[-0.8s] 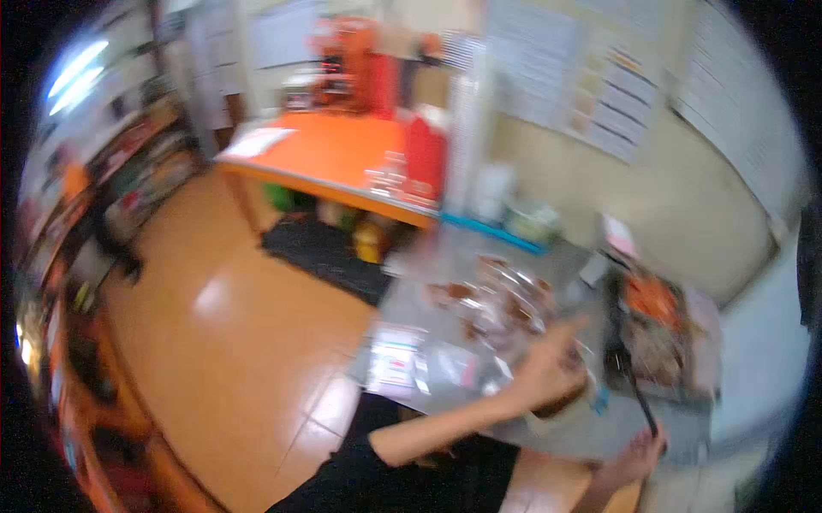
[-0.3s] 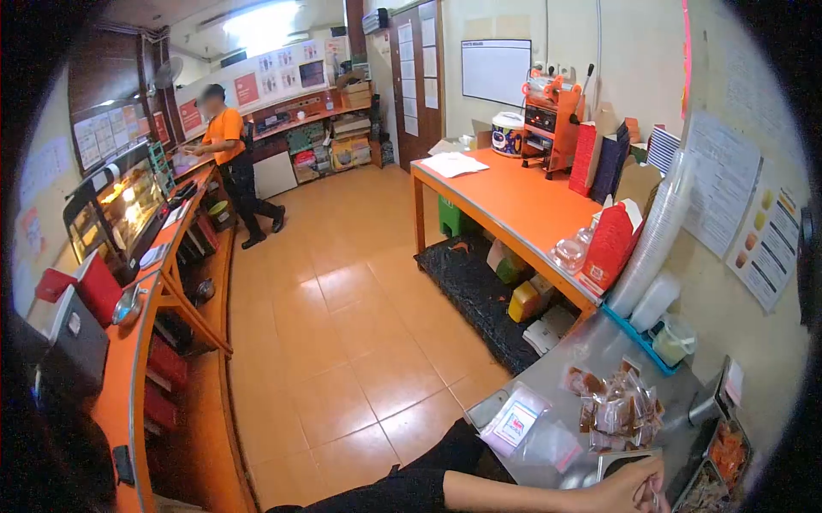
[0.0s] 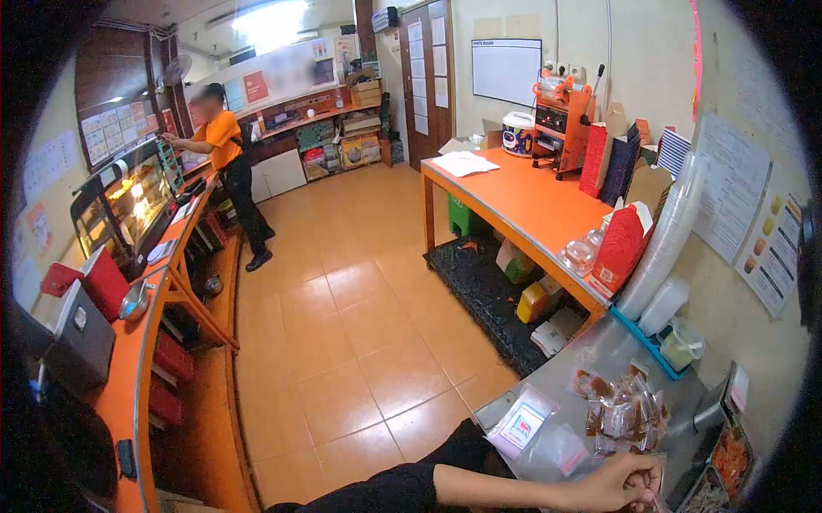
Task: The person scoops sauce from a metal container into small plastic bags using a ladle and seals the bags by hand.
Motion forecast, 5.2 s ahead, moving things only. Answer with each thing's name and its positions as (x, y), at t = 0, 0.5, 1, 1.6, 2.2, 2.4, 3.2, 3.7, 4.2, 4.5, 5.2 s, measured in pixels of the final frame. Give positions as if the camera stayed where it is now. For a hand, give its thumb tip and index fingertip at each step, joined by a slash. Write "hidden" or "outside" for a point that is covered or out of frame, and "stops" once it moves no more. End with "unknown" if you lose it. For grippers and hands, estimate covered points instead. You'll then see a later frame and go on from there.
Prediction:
small clear zip bag: (651, 485) (630, 484) (645, 450) (562, 449) (544, 458) (552, 462) (567, 455) (584, 461) (582, 458) (582, 457) (612, 454)
left hand: (652, 499)/(655, 486) (630, 492)/(627, 491) (655, 439)/(653, 440) (576, 406)/(581, 401) (557, 444)/(561, 439) (565, 446)/(564, 432) (558, 458)/(581, 418) (576, 482)/(595, 453) unknown
right hand: outside/(663, 512) (641, 503)/(642, 501) outside (561, 445)/(565, 446) (550, 461)/(550, 460) (547, 467)/(549, 462) (589, 448)/(590, 447) (591, 458)/(594, 455) unknown

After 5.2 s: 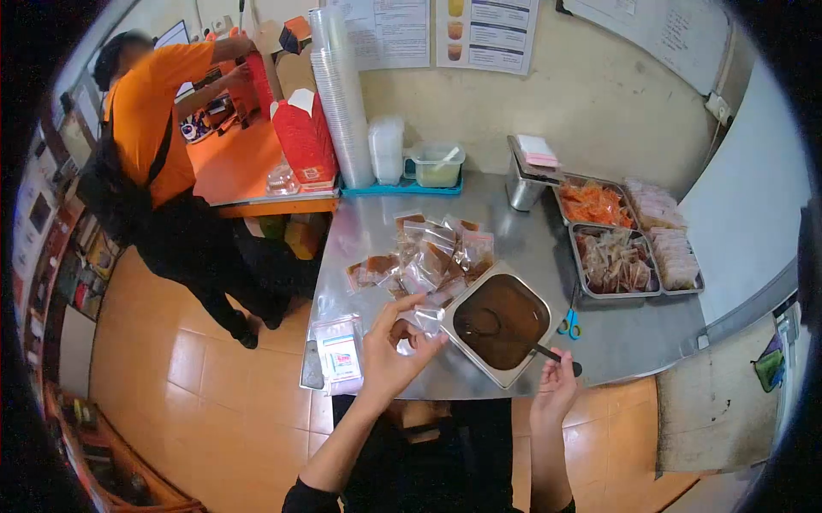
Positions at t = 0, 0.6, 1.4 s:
black ladle: (527, 344) (560, 333) (617, 313)
small clear zip bag: (421, 322) (466, 275) (533, 296)
left hand: (441, 337)/(420, 297) (490, 283)/(472, 242) (550, 309)/(537, 258)
right hand: (571, 349)/(560, 346) (607, 351)/(595, 345) (674, 347)/(658, 333)

